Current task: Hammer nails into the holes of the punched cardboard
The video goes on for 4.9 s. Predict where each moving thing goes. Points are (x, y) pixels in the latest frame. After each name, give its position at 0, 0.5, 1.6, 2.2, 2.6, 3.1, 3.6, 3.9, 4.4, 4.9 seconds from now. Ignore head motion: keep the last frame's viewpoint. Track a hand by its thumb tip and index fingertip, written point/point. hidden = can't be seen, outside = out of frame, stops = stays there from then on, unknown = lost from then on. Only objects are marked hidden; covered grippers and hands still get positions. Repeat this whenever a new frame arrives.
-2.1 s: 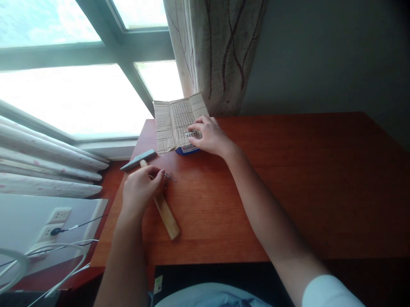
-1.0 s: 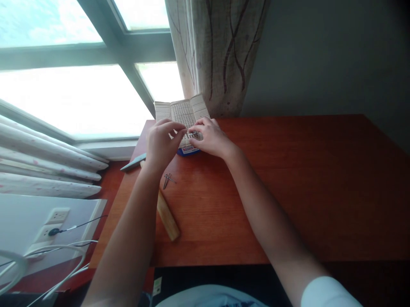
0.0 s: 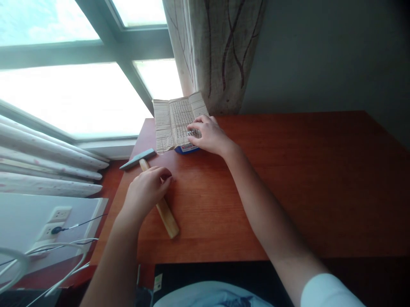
steel nail: (166, 169) (169, 180) (169, 180) (169, 180) (169, 180) (169, 180) (174, 181) (181, 186) (183, 185) (180, 182)
steel nail: hidden hidden (190, 132) (165, 155) (160, 173) (164, 174) (167, 175) stops
left hand: (170, 179)/(170, 180) (162, 163)/(162, 164) (186, 134)/(189, 134) (161, 152)/(158, 151) (155, 168)/(154, 170) (158, 170)/(156, 174) (159, 170)/(156, 173) (159, 166)/(157, 169) (181, 184)/(177, 190) (174, 182)/(168, 187)

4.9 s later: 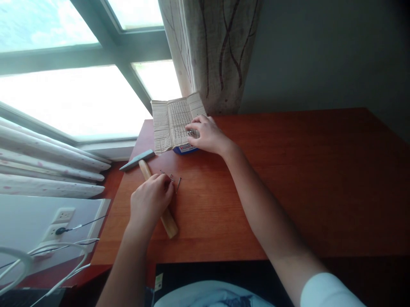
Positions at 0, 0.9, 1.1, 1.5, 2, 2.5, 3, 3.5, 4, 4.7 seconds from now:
steel nail: (179, 182) (189, 186) (178, 180) (177, 180) stops
steel nail: hidden hidden hidden hidden hidden (185, 126) (165, 173) (169, 177) (173, 179) (169, 182)
left hand: (173, 182)/(167, 188) (186, 186)/(183, 190) (178, 181)/(173, 188) (177, 181)/(171, 188) (178, 140)/(179, 141) (182, 123)/(184, 124) (162, 167)/(161, 170) (174, 178)/(169, 185) (171, 175)/(166, 180) (189, 135)/(191, 134)

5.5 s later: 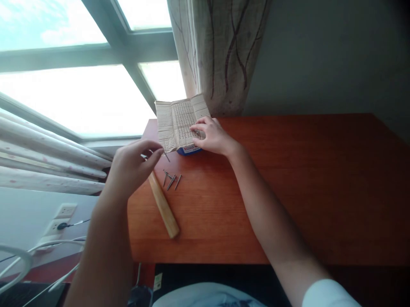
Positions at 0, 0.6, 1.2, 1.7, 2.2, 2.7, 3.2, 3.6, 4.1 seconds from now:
steel nail: (167, 156) (171, 179) (170, 183) stops
steel nail: hidden hidden hidden hidden hidden hidden hidden (193, 125) (162, 168)
left hand: (163, 152)/(163, 153) (168, 174)/(168, 177) (174, 159)/(170, 164) (192, 136)/(195, 135) (194, 135)/(197, 133) (194, 135)/(198, 133) (194, 134)/(198, 133) (190, 121)/(192, 122) (161, 162)/(160, 165)

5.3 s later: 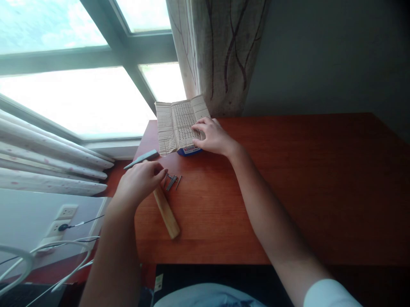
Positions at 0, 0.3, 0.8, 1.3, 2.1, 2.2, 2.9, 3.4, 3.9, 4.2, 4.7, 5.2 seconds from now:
right hand: (194, 140)/(191, 129) (194, 140)/(191, 130) (197, 130)/(190, 121) (201, 129)/(204, 117) (201, 119)/(208, 107) (213, 113)/(216, 106) (239, 151)/(234, 156) (240, 152)/(235, 158) stops

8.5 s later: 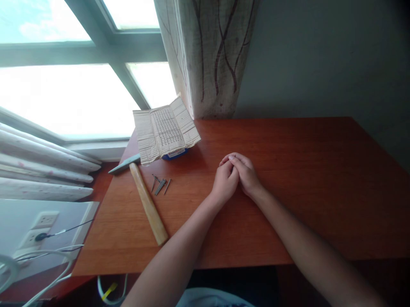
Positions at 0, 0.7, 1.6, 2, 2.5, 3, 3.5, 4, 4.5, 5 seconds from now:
left hand: (237, 165)/(239, 172) (238, 164)/(240, 172) (238, 164)/(239, 172) (238, 165)/(239, 172) (238, 165)/(239, 173) (238, 164)/(240, 172) (238, 164)/(240, 172) (220, 160)/(222, 156) (134, 142)/(136, 142) (141, 142)/(149, 139)
right hand: (229, 157)/(225, 163) (229, 157)/(225, 163) (229, 157)/(225, 163) (229, 157)/(225, 163) (229, 157)/(225, 163) (229, 157)/(225, 163) (229, 157)/(225, 163) (231, 154)/(224, 150) (212, 128)/(207, 132) (195, 115)/(185, 130)

